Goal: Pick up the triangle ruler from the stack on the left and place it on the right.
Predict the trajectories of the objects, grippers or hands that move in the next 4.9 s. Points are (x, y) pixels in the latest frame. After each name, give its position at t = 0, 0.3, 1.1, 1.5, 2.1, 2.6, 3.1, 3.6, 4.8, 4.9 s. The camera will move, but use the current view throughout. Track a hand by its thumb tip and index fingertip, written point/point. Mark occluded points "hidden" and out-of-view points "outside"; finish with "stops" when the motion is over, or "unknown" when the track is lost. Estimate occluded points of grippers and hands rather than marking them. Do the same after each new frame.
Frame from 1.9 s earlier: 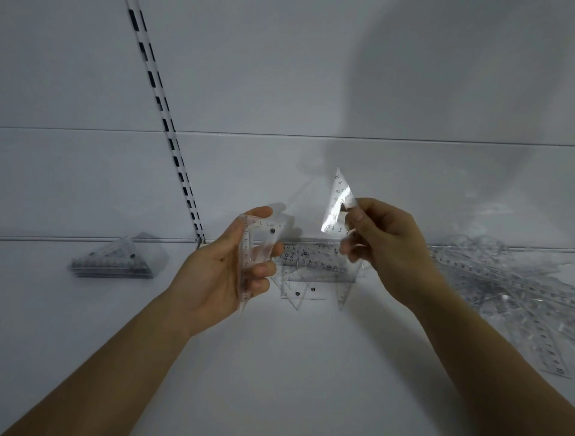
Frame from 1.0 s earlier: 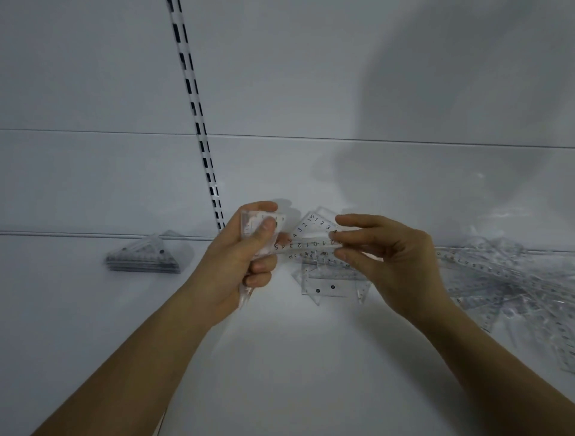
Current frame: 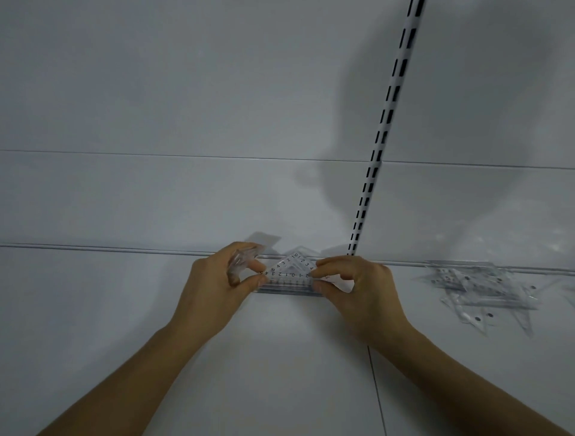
stack of clear triangle rulers: (243, 261) (247, 263) (245, 270) (356, 270) (454, 281) (471, 289) (474, 290) (500, 305) (504, 276) (487, 284)
clear triangle ruler: hidden hidden hidden hidden (485, 257) (514, 269) (531, 264) (524, 278) hidden hidden
left hand: (267, 277)/(265, 251) (264, 277)/(264, 249) (269, 284)/(264, 251) (362, 281)/(384, 254) (456, 260)/(471, 248) (470, 264)/(492, 258) (473, 266)/(494, 261) (543, 294)/(522, 267) (521, 280)/(513, 243) (489, 275)/(503, 237)
right hand: (316, 283)/(313, 274) (315, 284)/(311, 274) (308, 285)/(312, 275) (466, 288)/(441, 255) (507, 266)/(490, 264) (532, 261)/(520, 259) (537, 262)/(541, 258) (538, 269)/(555, 262) outside/(564, 252) outside/(566, 250)

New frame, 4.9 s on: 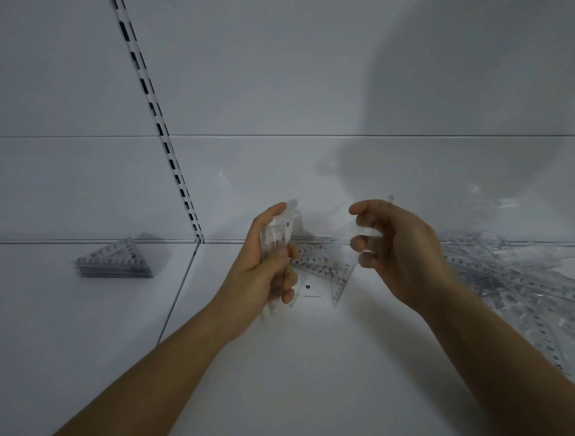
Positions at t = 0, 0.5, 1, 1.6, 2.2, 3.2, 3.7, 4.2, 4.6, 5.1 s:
stack of clear triangle rulers: (277, 254) (270, 260) (243, 240) (238, 252) (256, 266) (250, 252) (248, 254) (256, 256) (251, 255) (251, 254)
clear triangle ruler: (373, 234) (323, 227) hidden hidden hidden hidden hidden hidden hidden hidden
clear triangle ruler: hidden hidden (303, 256) (310, 240) (316, 233) hidden hidden hidden hidden hidden
clear triangle ruler: hidden hidden hidden hidden hidden (309, 258) (316, 223) hidden hidden hidden
left hand: (285, 246)/(291, 207) (266, 227)/(283, 219) (251, 223)/(253, 196) (234, 215)/(249, 206) (261, 228)/(292, 238) (247, 221)/(267, 216) (250, 225)/(271, 218) (273, 255)/(287, 220) (248, 240)/(275, 217) (246, 234)/(275, 216)
right hand: (368, 218)/(350, 217) (338, 227)/(348, 220) (308, 246)/(308, 244) (326, 246)/(312, 236) (336, 230)/(336, 215) (326, 263)/(323, 255) (347, 220)/(342, 219) (319, 250)/(309, 216) (323, 256)/(317, 259) (322, 255)/(313, 250)

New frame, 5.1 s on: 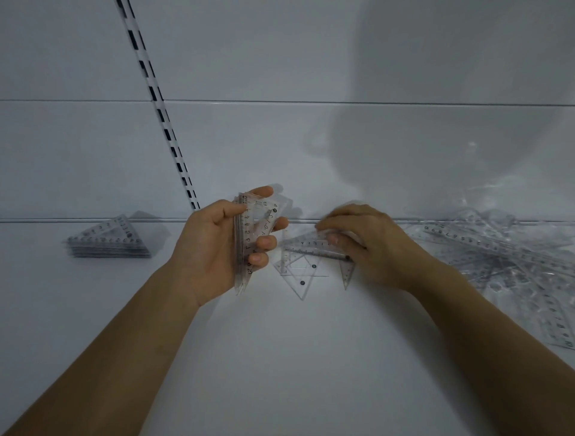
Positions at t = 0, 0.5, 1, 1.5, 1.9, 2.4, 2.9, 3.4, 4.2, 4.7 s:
stack of clear triangle rulers: (255, 232) (274, 253) (273, 252) (264, 239) (248, 225) (278, 246) (268, 239) (255, 229) (286, 277) (284, 256)
clear triangle ruler: (314, 243) (318, 239) (288, 247) hidden hidden hidden hidden hidden hidden hidden
clear triangle ruler: hidden hidden hidden (317, 243) (329, 197) (296, 240) hidden hidden hidden hidden
clear triangle ruler: hidden hidden hidden hidden (326, 251) (326, 251) (323, 250) (331, 243) (305, 271) (305, 237)
left hand: (250, 211)/(280, 192) (283, 215)/(316, 223) (293, 234)/(310, 218) (270, 206)/(293, 194) (246, 188)/(261, 181) (278, 204)/(311, 209) (272, 204)/(288, 188) (257, 193)/(275, 181) (310, 247)/(336, 250) (305, 244)/(325, 215)
right hand: (329, 234)/(318, 228) (330, 218)/(322, 190) (323, 228)/(321, 225) (323, 249)/(312, 234) (357, 202)/(342, 194) (330, 228)/(322, 220) (326, 255)/(323, 230) (335, 245)/(331, 232) (319, 251)/(316, 237) (331, 220)/(327, 207)

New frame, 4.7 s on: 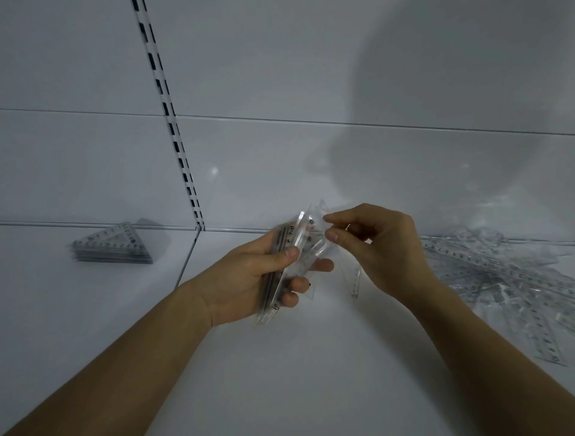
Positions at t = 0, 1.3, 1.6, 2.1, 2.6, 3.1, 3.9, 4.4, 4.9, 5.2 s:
stack of clear triangle rulers: (283, 265) (275, 249) (259, 247) (268, 256) (267, 256) (273, 271) (268, 259) (260, 247) (253, 244) (256, 250)
clear triangle ruler: (354, 279) (354, 279) (354, 279) (364, 268) (384, 250) (293, 257) (288, 272) hidden hidden hidden
clear triangle ruler: (304, 284) (304, 284) (304, 284) (304, 284) (304, 284) (304, 284) (304, 284) (304, 284) (328, 264) (335, 240)
left hand: (304, 254)/(323, 227) (291, 265)/(304, 204) (274, 224)/(287, 200) (283, 230)/(295, 213) (281, 228)/(296, 213) (287, 238)/(314, 235) (293, 260)/(301, 221) (274, 259)/(292, 203) (263, 249)/(284, 204) (271, 224)/(284, 208)
right hand: (329, 232)/(325, 219) (329, 252)/(328, 224) (330, 257)/(325, 230) (339, 250)/(355, 232) (375, 196)/(366, 198) (337, 232)/(333, 228) (328, 237)/(337, 232) (304, 260)/(314, 231) (311, 256)/(340, 241) (336, 231)/(340, 233)

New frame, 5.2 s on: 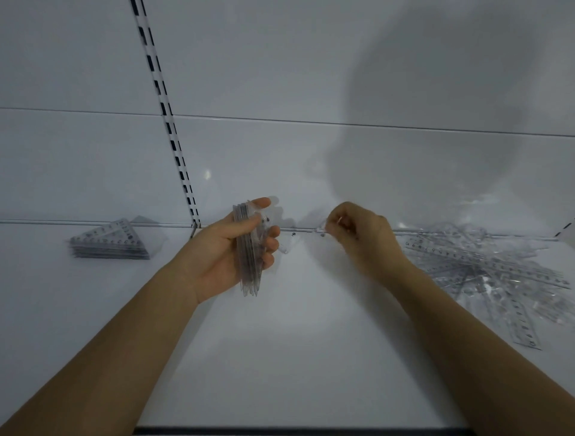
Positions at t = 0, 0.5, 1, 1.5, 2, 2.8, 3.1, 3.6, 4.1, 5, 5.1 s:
stack of clear triangle rulers: (251, 245) (272, 257) (255, 240) (223, 222) (251, 245) (274, 260) (299, 237) (298, 246) (300, 244) (291, 249) (288, 248)
clear triangle ruler: (323, 228) (322, 243) hidden hidden hidden hidden hidden hidden hidden hidden hidden
clear triangle ruler: (289, 239) (289, 239) (289, 239) (267, 235) (303, 242) hidden hidden hidden hidden hidden hidden
left hand: (265, 219)/(278, 204) (291, 231)/(298, 219) (269, 209)/(275, 190) (232, 189)/(236, 183) (263, 216)/(280, 212) (284, 284)/(296, 206) (279, 247)/(286, 225) (285, 259)/(282, 245) (286, 266)/(292, 232) (264, 266)/(266, 257) (257, 257)/(263, 253)
right hand: (328, 226)/(332, 229) (327, 218)/(339, 222) (320, 230)/(312, 221) (279, 240)/(286, 236) (318, 214)/(309, 217) (281, 245)/(278, 240) (308, 228)/(306, 220) (301, 250)/(304, 235) (305, 238)/(301, 222) (305, 269)/(305, 252) (299, 270)/(301, 250)

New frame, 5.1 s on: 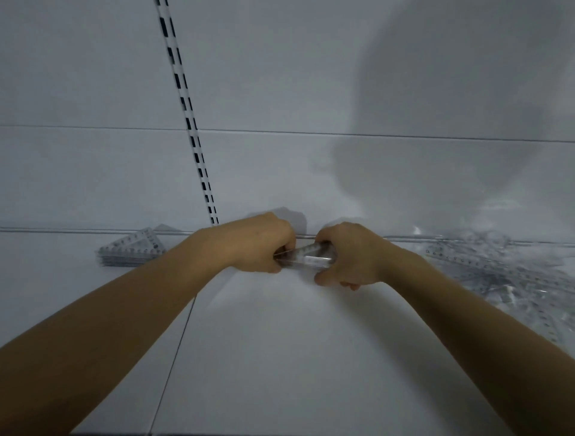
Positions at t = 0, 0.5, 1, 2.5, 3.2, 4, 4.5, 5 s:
clear straight ruler: hidden hidden hidden hidden hidden hidden (503, 243) (492, 207)
left hand: (277, 265)/(283, 261) (277, 254)/(279, 248) (260, 257)/(265, 255) (307, 239)/(314, 227) (458, 259)/(442, 234) (464, 236)/(475, 242) (453, 247)/(461, 256) (473, 231)/(480, 246)
right hand: (319, 278)/(320, 259) (318, 278)/(314, 247) (325, 280)/(326, 253) (364, 291)/(374, 244) (526, 268)/(496, 252) (496, 266)/(489, 233) (548, 218)/(558, 211) (487, 266)/(482, 240)

